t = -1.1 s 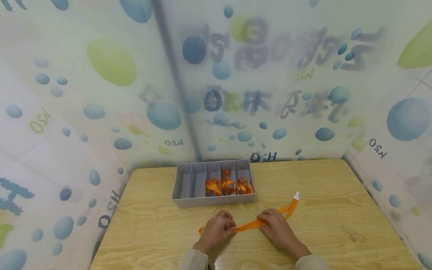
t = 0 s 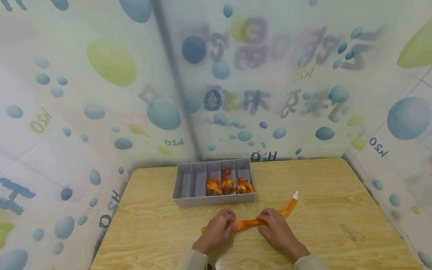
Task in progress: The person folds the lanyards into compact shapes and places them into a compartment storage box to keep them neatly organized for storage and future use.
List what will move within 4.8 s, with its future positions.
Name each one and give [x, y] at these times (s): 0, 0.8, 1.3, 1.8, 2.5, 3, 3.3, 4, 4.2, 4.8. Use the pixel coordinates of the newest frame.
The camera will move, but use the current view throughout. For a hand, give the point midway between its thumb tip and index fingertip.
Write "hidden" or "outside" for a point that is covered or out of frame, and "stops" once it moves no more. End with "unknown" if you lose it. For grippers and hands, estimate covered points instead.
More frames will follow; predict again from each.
orange lanyard with white clip: [251, 223] [252, 217] [250, 213] [252, 211] [253, 213] [252, 214] [251, 217] stops
left hand: [233, 226] [240, 223] [237, 213] [243, 220] [245, 224] [246, 217] [249, 219] [252, 229] stops
right hand: [254, 224] [254, 215] [253, 205] [250, 200] [246, 202] [246, 204] [242, 206] [241, 210] [240, 211] [244, 210]

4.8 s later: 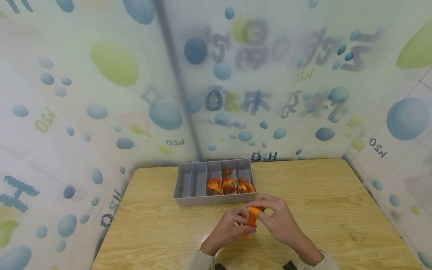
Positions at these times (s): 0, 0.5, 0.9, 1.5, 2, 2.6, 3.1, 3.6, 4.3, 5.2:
orange lanyard with white clip: [252, 219] [245, 220] [243, 217] [241, 217] [242, 217] [241, 214] [240, 211] [240, 208] [240, 215] [244, 215]
left hand: [252, 228] [240, 210] [237, 199] [239, 197] [243, 199] [244, 200] [243, 197] [241, 197] stops
right hand: [244, 208] [240, 216] [240, 219] [238, 222] [238, 223] [238, 220] [237, 217] [238, 216] [237, 226] [238, 221]

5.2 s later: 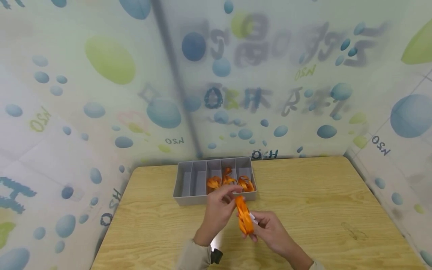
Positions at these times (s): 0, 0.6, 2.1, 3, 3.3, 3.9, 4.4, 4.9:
orange lanyard with white clip: [244, 215] [249, 210] [248, 203] [244, 202] [238, 197] [205, 183] [195, 184] [196, 185]
left hand: [240, 195] [244, 202] [242, 212] [244, 205] [238, 204] [204, 187] [194, 190] [194, 191]
right hand: [238, 221] [244, 211] [244, 207] [244, 201] [247, 197] [248, 190] [250, 186] [250, 186]

